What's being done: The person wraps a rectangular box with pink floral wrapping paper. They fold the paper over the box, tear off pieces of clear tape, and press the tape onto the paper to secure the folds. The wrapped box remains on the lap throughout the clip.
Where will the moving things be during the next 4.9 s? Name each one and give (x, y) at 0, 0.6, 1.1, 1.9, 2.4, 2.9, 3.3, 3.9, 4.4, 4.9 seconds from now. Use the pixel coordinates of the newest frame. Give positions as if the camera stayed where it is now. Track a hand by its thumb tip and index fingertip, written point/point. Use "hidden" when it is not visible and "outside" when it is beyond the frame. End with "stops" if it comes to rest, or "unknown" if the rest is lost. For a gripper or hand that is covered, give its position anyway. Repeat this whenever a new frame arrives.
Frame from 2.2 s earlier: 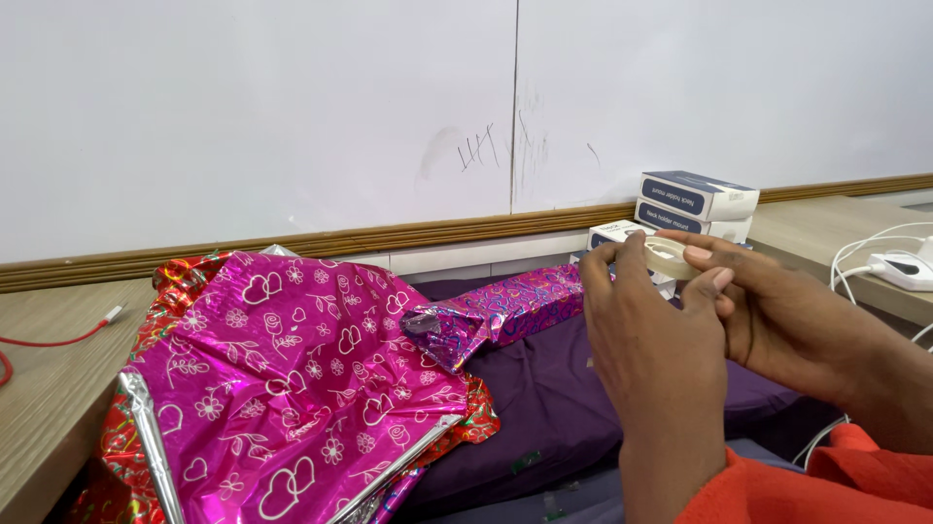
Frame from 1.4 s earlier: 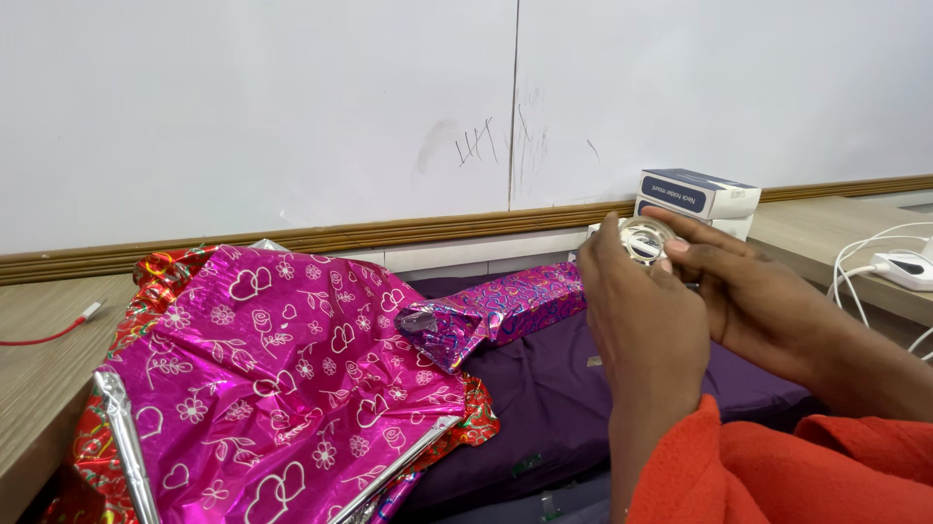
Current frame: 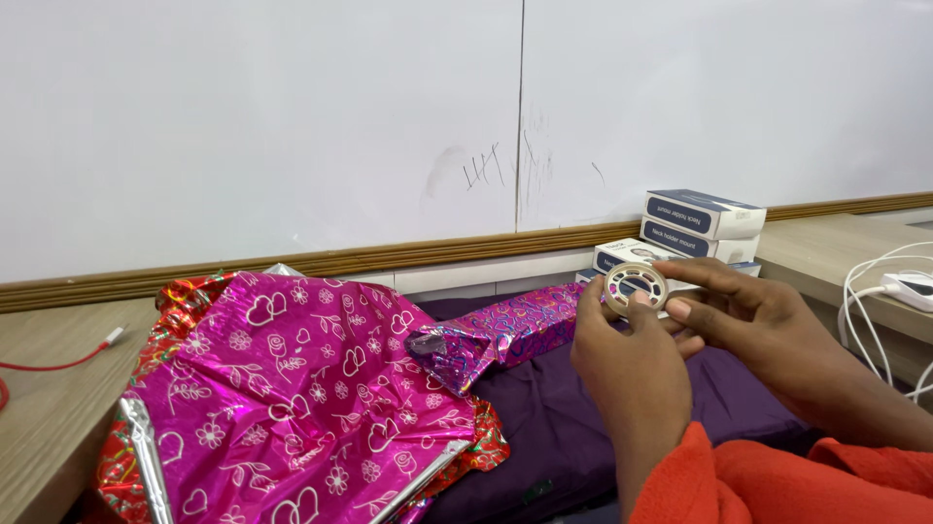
roll of clear tape: (634, 290) (651, 243) (666, 247) (683, 254) (689, 265) (673, 291) (662, 281) (651, 296) (648, 297) (654, 304)
left hand: (641, 288)/(613, 270) (664, 240)/(628, 243) (681, 243)/(644, 249) (695, 253)/(655, 252) (706, 259)/(655, 267) (708, 272)/(664, 280) (698, 277)/(661, 285) (682, 283)/(653, 292) (653, 289)/(632, 299) (646, 300)/(629, 305)
right hand: (678, 302)/(665, 274) (693, 262)/(682, 250) (713, 259)/(700, 253) (729, 258)/(711, 255) (737, 251)/(707, 251) (711, 260)/(675, 268) (690, 287)/(671, 264) (676, 301)/(659, 267) (674, 313)/(657, 267) (690, 287)/(670, 287)

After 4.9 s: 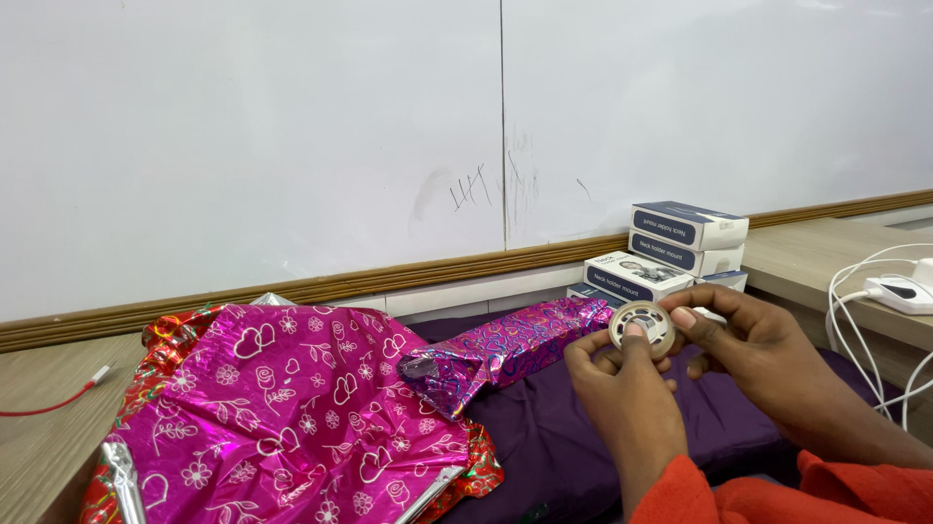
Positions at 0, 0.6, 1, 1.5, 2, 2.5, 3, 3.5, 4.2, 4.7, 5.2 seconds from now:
roll of clear tape: (641, 330) (627, 332) (638, 336) (642, 324) (653, 305) (627, 287) (600, 309) (645, 338) (646, 332) (662, 350) (654, 371)
left hand: (632, 327)/(617, 332) (613, 321)/(605, 330) (623, 325)/(616, 332) (629, 314)/(620, 320) (637, 299)/(629, 305) (616, 281)/(605, 285) (590, 309)/(577, 307) (635, 331)/(638, 329) (672, 325)/(611, 293) (677, 363)/(640, 310) (672, 362)/(631, 333)
right hand: (675, 312)/(657, 312) (666, 330)/(658, 324) (675, 335)/(665, 318) (687, 316)/(675, 313) (699, 306)/(685, 296) (671, 285)/(658, 282) (644, 304)/(644, 313) (645, 302)/(655, 305) (652, 302)/(653, 298) (667, 317)/(675, 314) (677, 313)/(697, 315)

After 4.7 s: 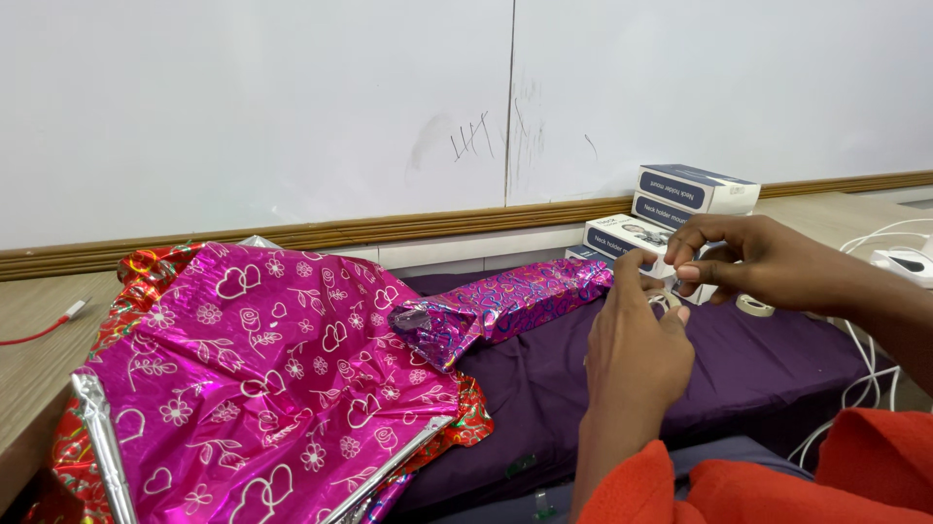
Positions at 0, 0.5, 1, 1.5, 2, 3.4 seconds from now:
roll of clear tape: (663, 304) (654, 324) (721, 372) (713, 383) (679, 386) (667, 373)
left hand: (679, 316)/(645, 262) (674, 315)/(633, 286) (747, 346)/(673, 297) (744, 362)/(706, 315) (693, 341)/(648, 312) (676, 336)/(615, 308)
right hand: (671, 272)/(679, 271) (681, 269)/(700, 272) (684, 289)/(706, 296) (681, 287)/(701, 289) (637, 362)/(617, 340) (617, 379)/(599, 355)

